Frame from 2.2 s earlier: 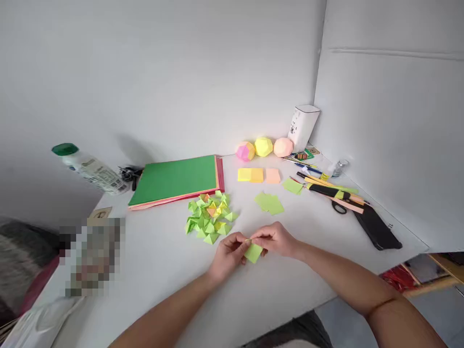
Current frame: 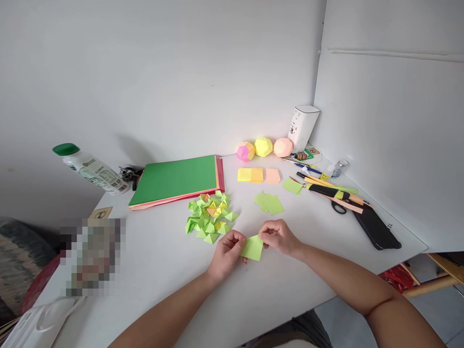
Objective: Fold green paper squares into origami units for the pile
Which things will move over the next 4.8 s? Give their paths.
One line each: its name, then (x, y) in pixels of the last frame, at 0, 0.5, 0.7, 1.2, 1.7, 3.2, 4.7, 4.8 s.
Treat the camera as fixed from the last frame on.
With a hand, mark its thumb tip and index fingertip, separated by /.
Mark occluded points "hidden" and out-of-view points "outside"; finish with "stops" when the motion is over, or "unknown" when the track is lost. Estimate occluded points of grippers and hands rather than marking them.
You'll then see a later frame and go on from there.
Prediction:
small light green paper square: (252, 248) (251, 254) (252, 257) (249, 251) (253, 247) (254, 237) (249, 231) (247, 233)
left hand: (246, 238)/(243, 244) (252, 244)/(250, 249) (253, 247)/(250, 252) (248, 240)/(243, 246) (247, 236)/(245, 245) (251, 239)/(247, 247) (244, 233)/(253, 241) (245, 232)/(250, 242)
right hand: (260, 237)/(264, 242) (255, 244)/(256, 246) (257, 247)/(259, 250) (256, 235)/(256, 233) (261, 235)/(264, 240) (255, 233)/(260, 233) (261, 235)/(256, 241) (258, 238)/(255, 244)

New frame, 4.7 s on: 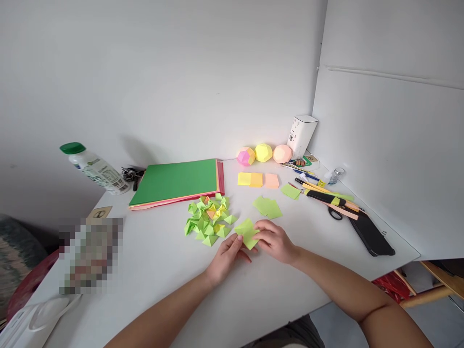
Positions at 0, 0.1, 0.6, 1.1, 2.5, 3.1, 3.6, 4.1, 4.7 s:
left hand: (243, 235)/(251, 244) (244, 235)/(248, 245) (245, 237)/(250, 246) (251, 246)/(254, 246) (251, 244)/(250, 251) stops
right hand: (259, 238)/(254, 244) (256, 241)/(252, 247) (252, 241)/(252, 245) (253, 240)/(258, 247) (254, 240)/(261, 247) (254, 237)/(259, 231) (253, 237)/(257, 244) stops

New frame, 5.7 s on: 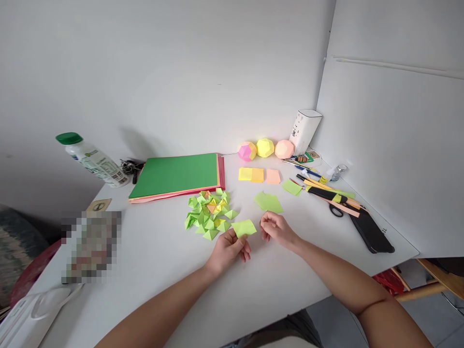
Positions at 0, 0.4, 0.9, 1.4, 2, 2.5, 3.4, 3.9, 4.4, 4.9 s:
small light green paper square: (244, 228) (248, 232) (252, 227) (250, 225) (251, 229) (252, 242) (251, 240) (250, 237) (250, 240) (251, 243)
left hand: (249, 235)/(247, 239) (251, 239)/(250, 245) (249, 236)/(246, 242) (247, 237)/(244, 242) (245, 232)/(242, 240) (249, 234)/(252, 234) (250, 240)/(254, 229) (251, 240)/(255, 231) (250, 241)/(256, 240) (251, 242)/(254, 247)
right hand: (261, 230)/(263, 230) (251, 240)/(254, 244) (256, 235)/(258, 236) (259, 231)/(259, 223) (257, 232)/(259, 232) (253, 240)/(261, 242) (253, 237)/(257, 241) (253, 236)/(256, 233) stops

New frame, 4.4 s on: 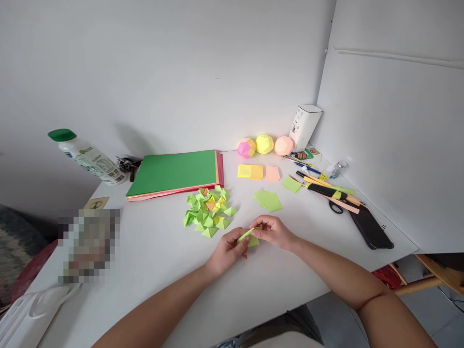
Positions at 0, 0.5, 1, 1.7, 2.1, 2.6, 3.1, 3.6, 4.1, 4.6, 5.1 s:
small light green paper square: (249, 237) (251, 240) (251, 241) (249, 233) (252, 237) (253, 241) (255, 245) (255, 246) (255, 247) (256, 245) (250, 238)
left hand: (250, 239)/(255, 237) (251, 239)/(254, 244) (250, 240)/(255, 243) (250, 235)/(248, 225) (250, 235)/(249, 229) (250, 234)/(246, 235) (249, 233)/(245, 237) (248, 234)/(243, 239) (251, 237)/(248, 237) (244, 231)/(241, 237) (245, 230)/(241, 235)
right hand: (253, 232)/(252, 230) (252, 233)/(253, 233) (252, 233)/(254, 235) (255, 227)/(254, 232) (253, 234)/(246, 229) (253, 235)/(248, 239) (253, 237)/(256, 246) (253, 237)/(256, 246) (252, 237)/(256, 245) (253, 237)/(257, 243) (254, 232)/(254, 237)

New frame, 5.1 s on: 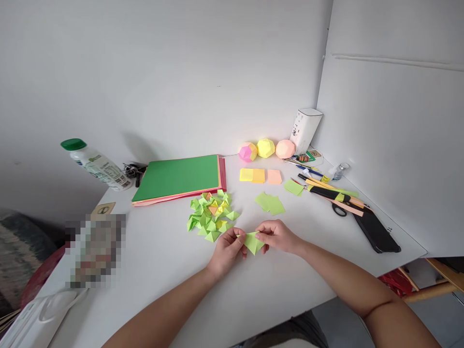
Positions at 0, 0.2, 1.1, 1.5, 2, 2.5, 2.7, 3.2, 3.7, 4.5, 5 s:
small light green paper square: (252, 242) (253, 242) (253, 245) (250, 244) (252, 246) (252, 245) (252, 252) (251, 244) stops
left hand: (247, 234)/(244, 239) (247, 233)/(244, 238) (248, 235)/(245, 240) (248, 234)/(243, 239) (249, 236)/(245, 241) (249, 236)/(244, 240) (252, 242)/(248, 246) (246, 235)/(243, 239) (242, 230)/(241, 238) (250, 236)/(241, 231) (248, 236)/(239, 234)
right hand: (257, 236)/(257, 240) (257, 234)/(257, 239) (259, 234)/(264, 239) (256, 237)/(256, 237) (256, 241)/(263, 242) (257, 234)/(259, 237) (255, 245)/(257, 247) (264, 234)/(267, 236) (256, 237)/(261, 240) (255, 241)/(251, 226) (253, 246)/(258, 242)

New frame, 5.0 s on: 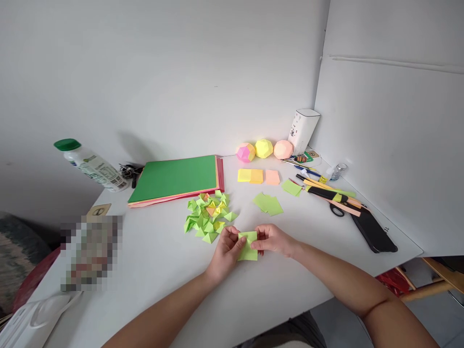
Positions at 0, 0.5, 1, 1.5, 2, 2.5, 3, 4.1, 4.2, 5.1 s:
left hand: (245, 237)/(237, 235) (250, 243)/(248, 229) (248, 242)/(249, 225) (250, 243)/(260, 242) (251, 244)/(259, 248) (250, 245)/(259, 249) (250, 246)/(258, 251) (251, 246)/(252, 256) (252, 247)/(254, 253) (248, 240)/(251, 245)
right hand: (250, 247)/(256, 243) (252, 237)/(257, 244) (253, 236)/(258, 246) (254, 239)/(255, 234) (255, 238)/(253, 235) (255, 237)/(253, 236) (256, 236)/(255, 236) (254, 243)/(249, 237) (252, 244)/(247, 243) (253, 240)/(248, 239)

